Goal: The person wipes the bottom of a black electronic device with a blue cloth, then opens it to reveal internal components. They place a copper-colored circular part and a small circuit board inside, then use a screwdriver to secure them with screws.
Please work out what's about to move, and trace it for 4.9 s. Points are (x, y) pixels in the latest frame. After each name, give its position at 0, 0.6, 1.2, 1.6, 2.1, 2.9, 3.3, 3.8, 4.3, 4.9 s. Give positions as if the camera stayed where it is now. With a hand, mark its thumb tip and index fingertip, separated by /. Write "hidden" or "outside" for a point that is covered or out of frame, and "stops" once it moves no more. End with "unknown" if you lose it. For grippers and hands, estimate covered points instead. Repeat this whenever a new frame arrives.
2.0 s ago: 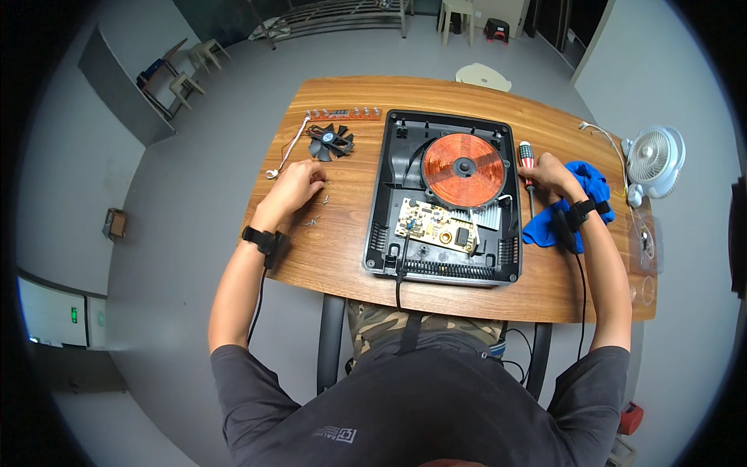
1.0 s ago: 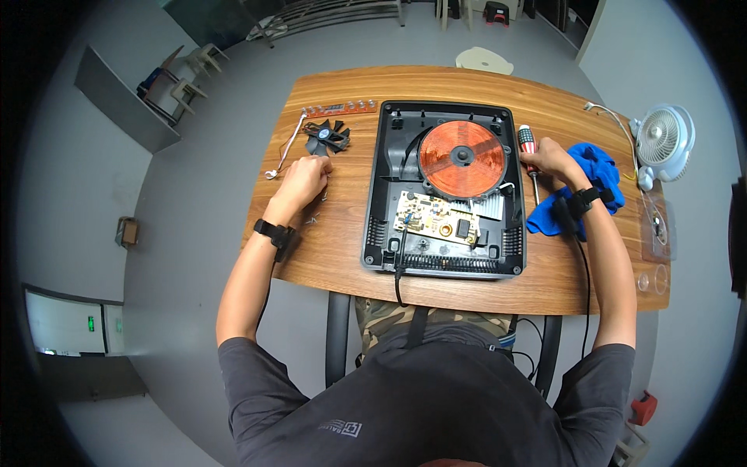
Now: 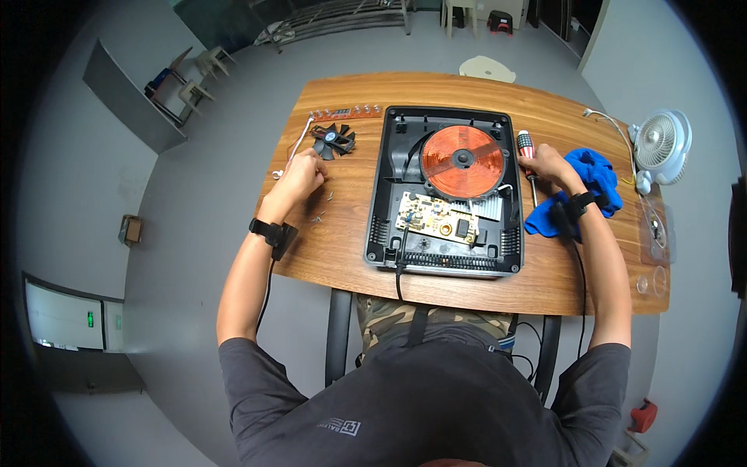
red and white screwdriver: (528, 156) (542, 146) (512, 110) (462, 146) (463, 151) (470, 152) (468, 153) (469, 153) (470, 157) (477, 155)
small silver screw: hidden hidden (426, 187) (425, 195) (426, 196) (424, 194) (423, 196) (423, 197) (423, 199) (425, 204)
left hand: (319, 174)/(322, 172) (340, 159)/(335, 161) (419, 184)/(418, 182) (421, 196)/(420, 187) (419, 200)/(422, 190) (420, 200)/(424, 186) (418, 199)/(423, 184) (417, 199)/(425, 184) (417, 202)/(423, 181) (394, 214)/(410, 182)
right hand: (516, 160)/(532, 168) (535, 146)/(543, 159) (501, 109)/(505, 116) (452, 165)/(460, 153) (450, 168)/(455, 156) (457, 167)/(465, 156) (457, 167)/(462, 156) (457, 167)/(463, 157) (457, 176)/(460, 161) (457, 173)/(462, 155)

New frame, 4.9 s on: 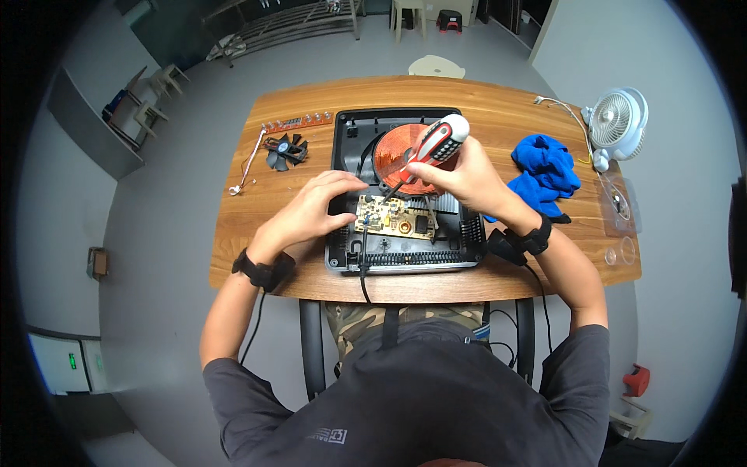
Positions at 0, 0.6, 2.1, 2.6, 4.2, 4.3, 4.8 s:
red and white screwdriver: (428, 151) (393, 158) (363, 202) (340, 198) hidden hidden hidden
small silver screw: (381, 204) (349, 212) hidden hidden hidden hidden hidden
left hand: (351, 218)/(364, 185) (359, 229)/(365, 205) stops
right hand: (410, 170)/(414, 152) (376, 184)/(378, 160) (356, 226)/(346, 196) (349, 205)/(334, 181) (343, 209)/(342, 193) (346, 210)/(341, 193) (342, 204)/(349, 183)

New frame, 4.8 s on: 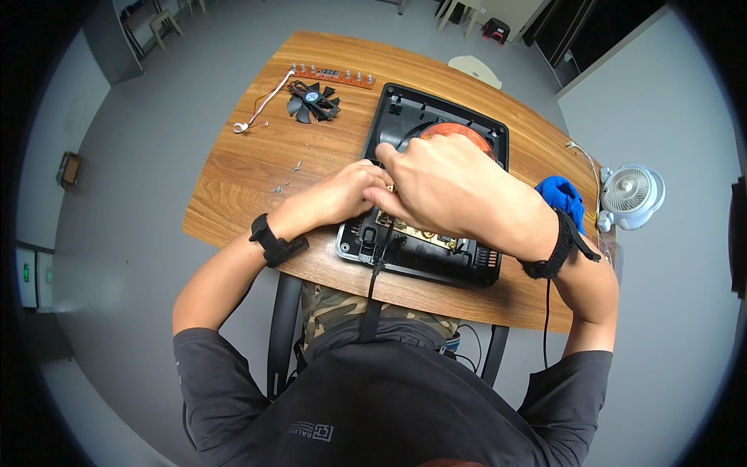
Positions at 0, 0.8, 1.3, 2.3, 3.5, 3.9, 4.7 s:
left hand: (376, 204)/(389, 193) (375, 205)/(389, 193) (373, 203)/(386, 193) (379, 209)/(387, 194) (380, 207)/(391, 190) (326, 136)/(331, 126) (304, 141)/(308, 138)
right hand: (389, 190)/(403, 169) (398, 199)/(400, 172) (398, 199)/(399, 175) (402, 205)/(401, 176) (400, 205)/(409, 183) (396, 205)/(404, 187) (400, 202)/(399, 189)

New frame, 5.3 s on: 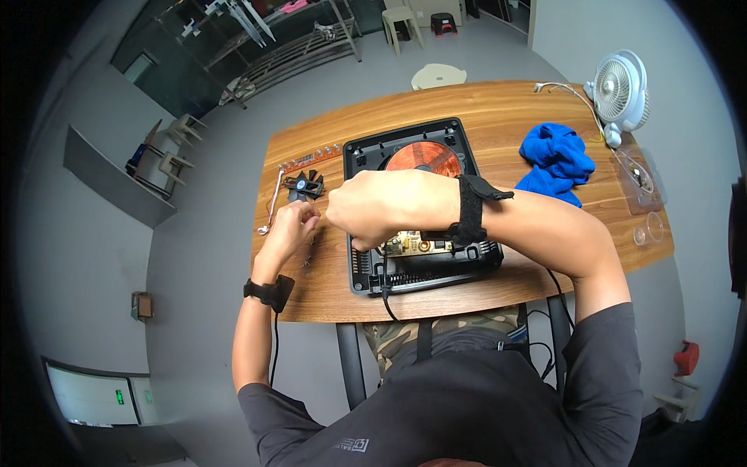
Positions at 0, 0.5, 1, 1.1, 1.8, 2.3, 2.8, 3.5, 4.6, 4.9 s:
red and white screwdriver: hidden (372, 174) (387, 175) (388, 175) (396, 169) (399, 170) (416, 173) (412, 185) (391, 192) (372, 193)
small silver screw: hidden (343, 215) (349, 211) (349, 211) (347, 205) (345, 210) (353, 214) (348, 221) (340, 229) hidden
left hand: (315, 218)/(313, 215) (340, 210)/(342, 209) (348, 209)/(349, 207) (349, 210)/(350, 207) (347, 206)/(346, 202) (358, 218)/(358, 195) (380, 265)/(385, 202) (385, 260)/(376, 191) (387, 259)/(375, 191) (388, 260)/(375, 200)
right hand: (369, 233)/(366, 223) (379, 177)/(384, 154) (394, 179)/(400, 156) (395, 180)/(401, 157) (402, 171)/(407, 152) (407, 168)/(412, 153) (426, 168)/(432, 153) (420, 184)/(422, 163) (393, 200)/(395, 176) (368, 198)/(385, 171)

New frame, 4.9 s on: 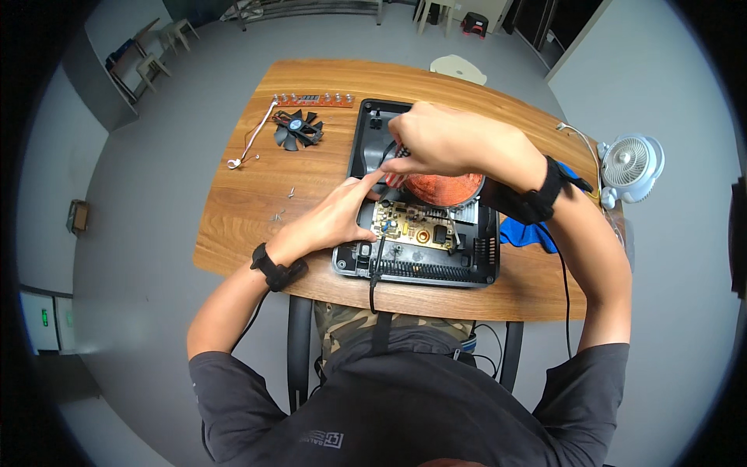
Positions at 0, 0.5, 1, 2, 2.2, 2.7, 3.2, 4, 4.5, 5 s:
red and white screwdriver: (394, 165) (390, 161) (386, 166) (381, 180) (387, 177) (382, 185) (385, 175) (387, 177) (384, 176) (391, 176)
right hand: (390, 169)/(415, 147) (390, 163)/(402, 143) (380, 157)/(388, 134) (375, 163)/(390, 151) (372, 154)/(405, 151) (364, 161)/(398, 163) (385, 170)/(384, 155) (380, 160)/(391, 137) (381, 165)/(386, 140) (388, 166)/(396, 144)

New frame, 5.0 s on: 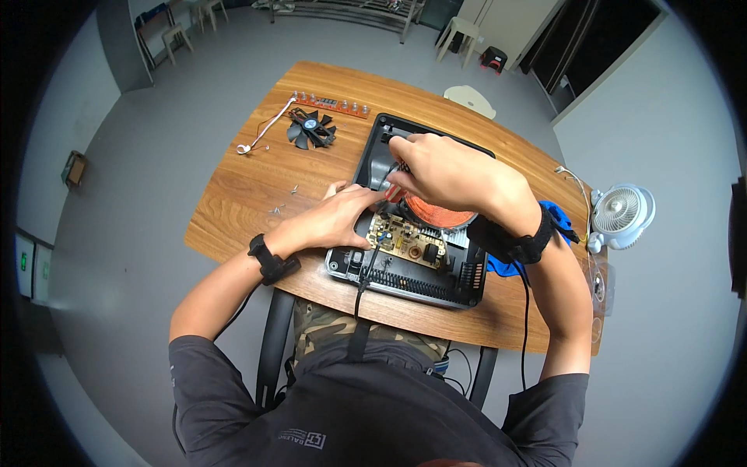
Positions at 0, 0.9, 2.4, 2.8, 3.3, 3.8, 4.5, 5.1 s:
red and white screwdriver: (396, 189) (392, 189) (464, 173) (531, 190) (534, 213) (516, 242) (515, 264) hidden
left hand: (366, 248)/(384, 198) (365, 248)/(382, 203) (363, 247)/(387, 187) (362, 246)/(385, 194) (359, 246)/(383, 197) (357, 246)/(382, 201) (371, 198)/(383, 181) (394, 187)/(392, 168)
right hand: (395, 180)/(406, 160) (383, 188)/(410, 170) (470, 179)/(480, 164) (536, 192)/(543, 189) (536, 217)/(541, 217) (511, 250)/(521, 252) (496, 215)/(499, 204) (479, 200)/(477, 189)

